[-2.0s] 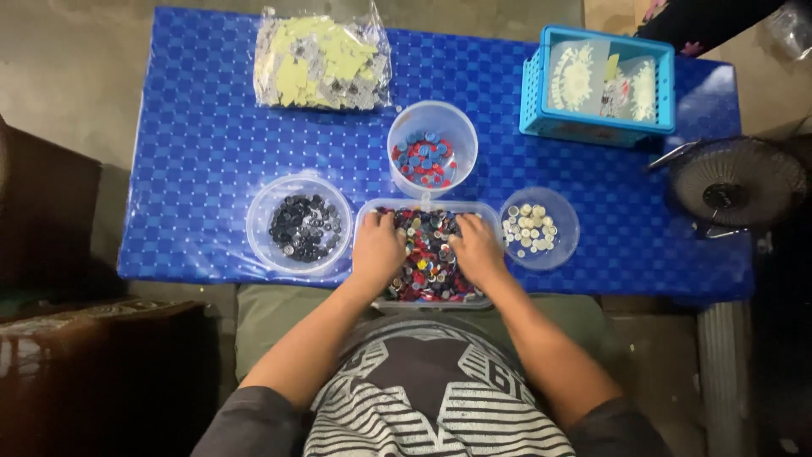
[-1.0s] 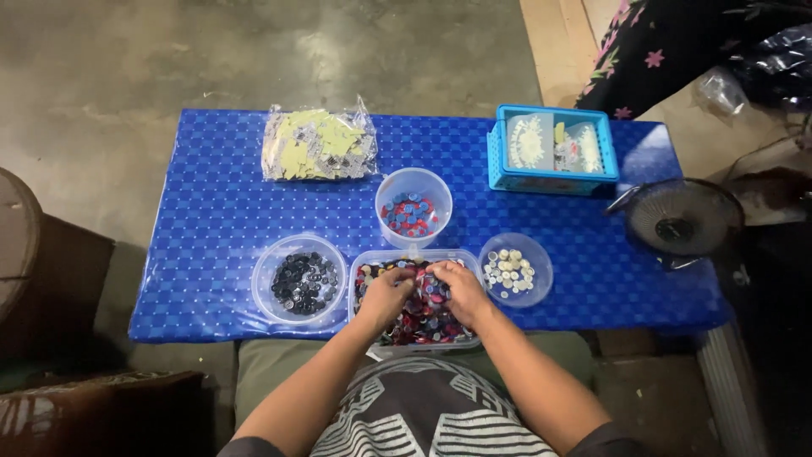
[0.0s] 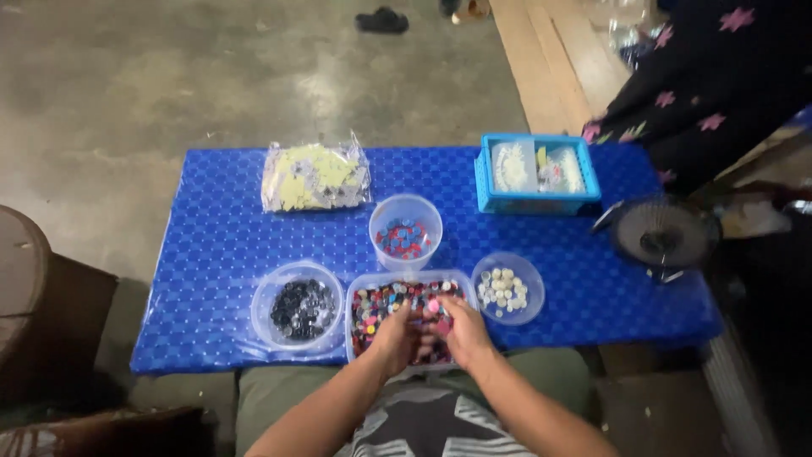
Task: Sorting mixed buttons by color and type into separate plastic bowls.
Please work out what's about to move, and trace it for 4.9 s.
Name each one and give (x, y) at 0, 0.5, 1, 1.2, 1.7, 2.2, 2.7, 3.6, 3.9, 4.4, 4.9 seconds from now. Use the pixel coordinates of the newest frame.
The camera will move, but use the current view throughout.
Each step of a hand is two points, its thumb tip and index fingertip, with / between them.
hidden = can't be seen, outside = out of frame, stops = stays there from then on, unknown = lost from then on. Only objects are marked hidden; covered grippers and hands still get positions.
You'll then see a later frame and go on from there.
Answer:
handful of mixed buttons: (425, 325) (409, 326) (407, 334) stops
pink button: hidden hidden hidden hidden (416, 337) (422, 319) (403, 223) stops
left hand: (406, 300)/(432, 316) (397, 301)/(418, 306) (391, 300)/(418, 312) (391, 305)/(418, 318) (381, 298)/(410, 307) stops
right hand: (441, 299)/(435, 297) (450, 297)/(439, 293) (403, 320)/(409, 311) (412, 320)/(417, 317) (415, 319)/(412, 313) (415, 310)/(419, 315) (417, 311)/(410, 307) (431, 310)/(428, 316) (414, 333)/(409, 329) (440, 312)/(440, 312) (413, 328)/(411, 323)

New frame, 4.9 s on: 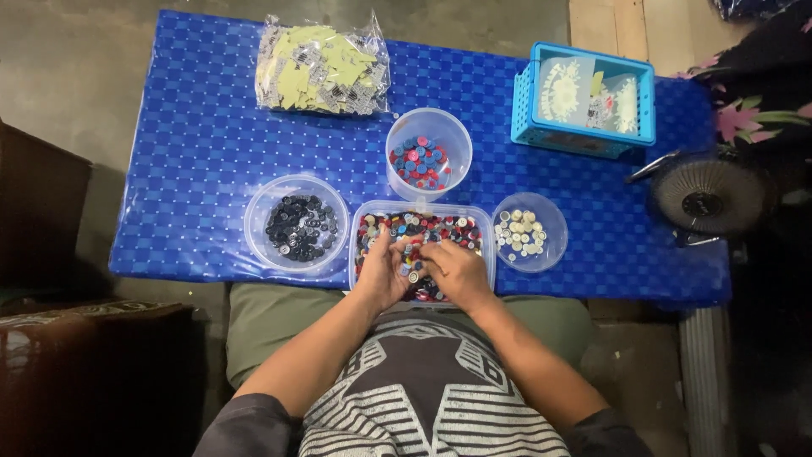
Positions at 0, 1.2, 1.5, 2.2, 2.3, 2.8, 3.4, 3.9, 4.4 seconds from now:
cream button: (414, 275) (413, 276) (407, 266) (408, 271) (408, 274) (410, 265) (517, 238) hidden hidden
left hand: (383, 227)/(422, 239) (378, 225)/(419, 240) (376, 221)/(414, 228) (374, 222)/(412, 231) (373, 225)/(413, 235) (364, 219)/(411, 225) (412, 240)/(417, 234) (393, 234)/(413, 237) (394, 231)/(416, 240)
right hand: (421, 260)/(419, 255) (427, 247)/(425, 247) (466, 240)/(465, 244) (459, 230)/(458, 219) (435, 222)/(432, 207) (407, 272)/(411, 260) (517, 238)/(515, 235) (420, 257)/(416, 248) (450, 231)/(446, 235)

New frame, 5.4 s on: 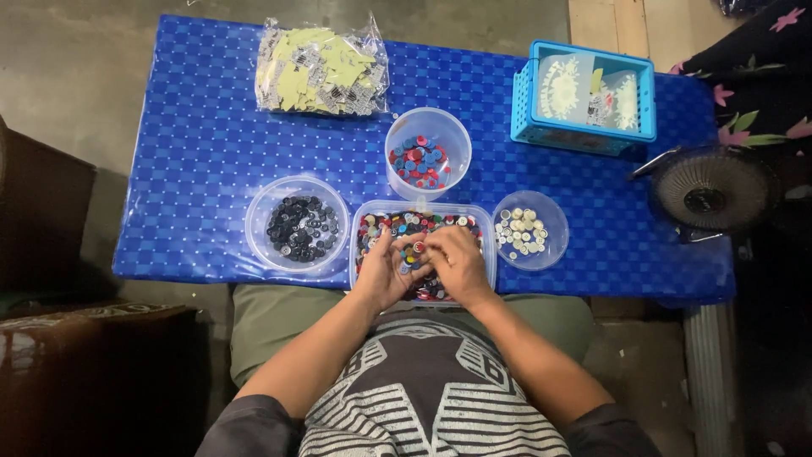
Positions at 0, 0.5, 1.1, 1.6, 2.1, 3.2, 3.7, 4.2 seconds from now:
handful of mixed buttons: (410, 259) (411, 265) (408, 263) (411, 262) (408, 260) (393, 258) (402, 253) (406, 260)
left hand: (384, 227)/(422, 234) (416, 245)/(426, 242) (409, 238)/(421, 236) (401, 235)/(424, 240) (406, 235)/(422, 239) (377, 230)/(404, 236) (386, 229)/(410, 230) (384, 229)/(417, 234)
right hand: (428, 248)/(425, 244) (430, 245)/(425, 240) (419, 257)/(417, 251) (425, 249)/(423, 248) (446, 242)/(446, 240) (443, 229)/(442, 222) (520, 229)/(525, 215) (418, 254)/(418, 247)

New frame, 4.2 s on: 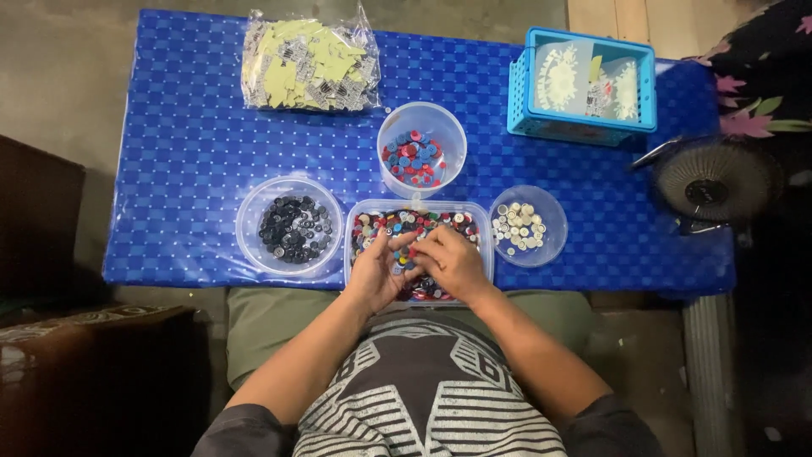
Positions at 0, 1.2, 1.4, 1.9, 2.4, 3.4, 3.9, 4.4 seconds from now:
small bunch of red buttons: hidden hidden (434, 249) (394, 214) (415, 141) hidden hidden hidden
left hand: (378, 230)/(412, 234) (375, 228)/(415, 238) (372, 227)/(416, 237) (370, 223)/(404, 239) (357, 226)/(403, 233) (372, 229)/(404, 236) (405, 230)/(402, 220) (403, 251)/(389, 251)
right hand: (413, 255)/(413, 247) (415, 256)/(416, 253) (437, 243)/(437, 250) (405, 188)/(382, 197) (425, 146)/(418, 130) (389, 226)/(384, 193) (454, 242)/(455, 227) (456, 252)/(463, 252)

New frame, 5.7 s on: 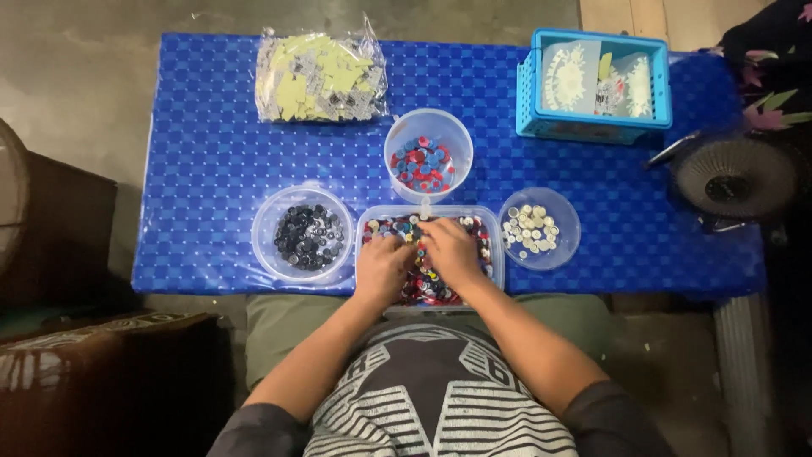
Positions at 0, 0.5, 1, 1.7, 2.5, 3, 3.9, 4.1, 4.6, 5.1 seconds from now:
small bunch of black buttons: hidden hidden (425, 253) (314, 227) hidden hidden hidden hidden hidden hidden
handful of black buttons: hidden hidden hidden hidden hidden (404, 269) (403, 263) (398, 252) (403, 246) (411, 249)
left hand: (412, 252)/(413, 255) (406, 249)/(403, 246) (425, 232)/(435, 245) (334, 226)/(307, 210) (430, 277)/(427, 268) (400, 247)/(414, 253) (412, 259)/(412, 248) (407, 249)/(413, 242) (379, 226)/(410, 229) (387, 233)/(421, 234)
right hand: (422, 237)/(417, 227) (440, 231)/(437, 224) (442, 247)/(432, 238) (472, 254)/(466, 249) (449, 275)/(450, 266) (459, 269)/(454, 265) (464, 260)/(459, 255) (464, 262)/(460, 257) (452, 258)/(446, 252) (431, 262)/(422, 256)

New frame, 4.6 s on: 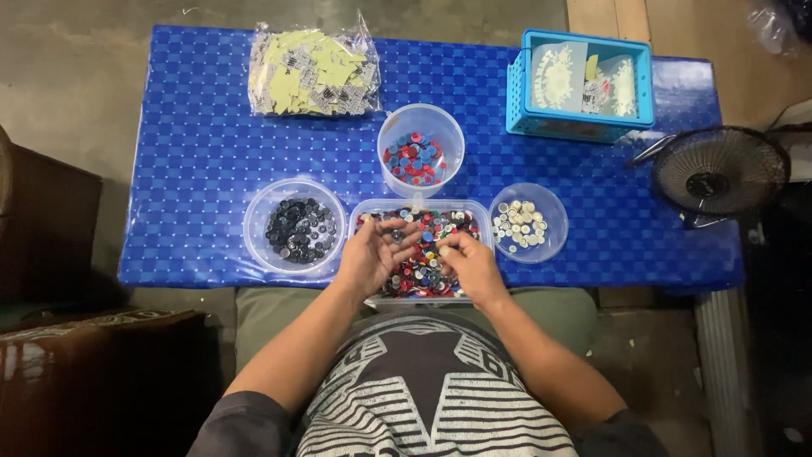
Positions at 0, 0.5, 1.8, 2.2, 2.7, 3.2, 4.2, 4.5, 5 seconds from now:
handful of black buttons: (395, 237) (403, 242) (409, 252) (335, 229) hidden hidden hidden hidden hidden
left hand: (371, 218)/(401, 221) (378, 225)/(412, 226) (400, 239)/(418, 238) (347, 223)/(354, 219) (406, 261)/(392, 258) (408, 249)/(403, 247) (413, 240)/(407, 234) (417, 243)/(407, 237) (389, 226)/(412, 234)
right hand: (443, 250)/(437, 244) (422, 252)/(413, 247) (421, 266)/(424, 265) (454, 250)/(450, 243) (473, 252)/(480, 245) (452, 245)/(445, 240) (459, 243)/(458, 233) (472, 248)/(468, 238) (445, 248)/(440, 238)

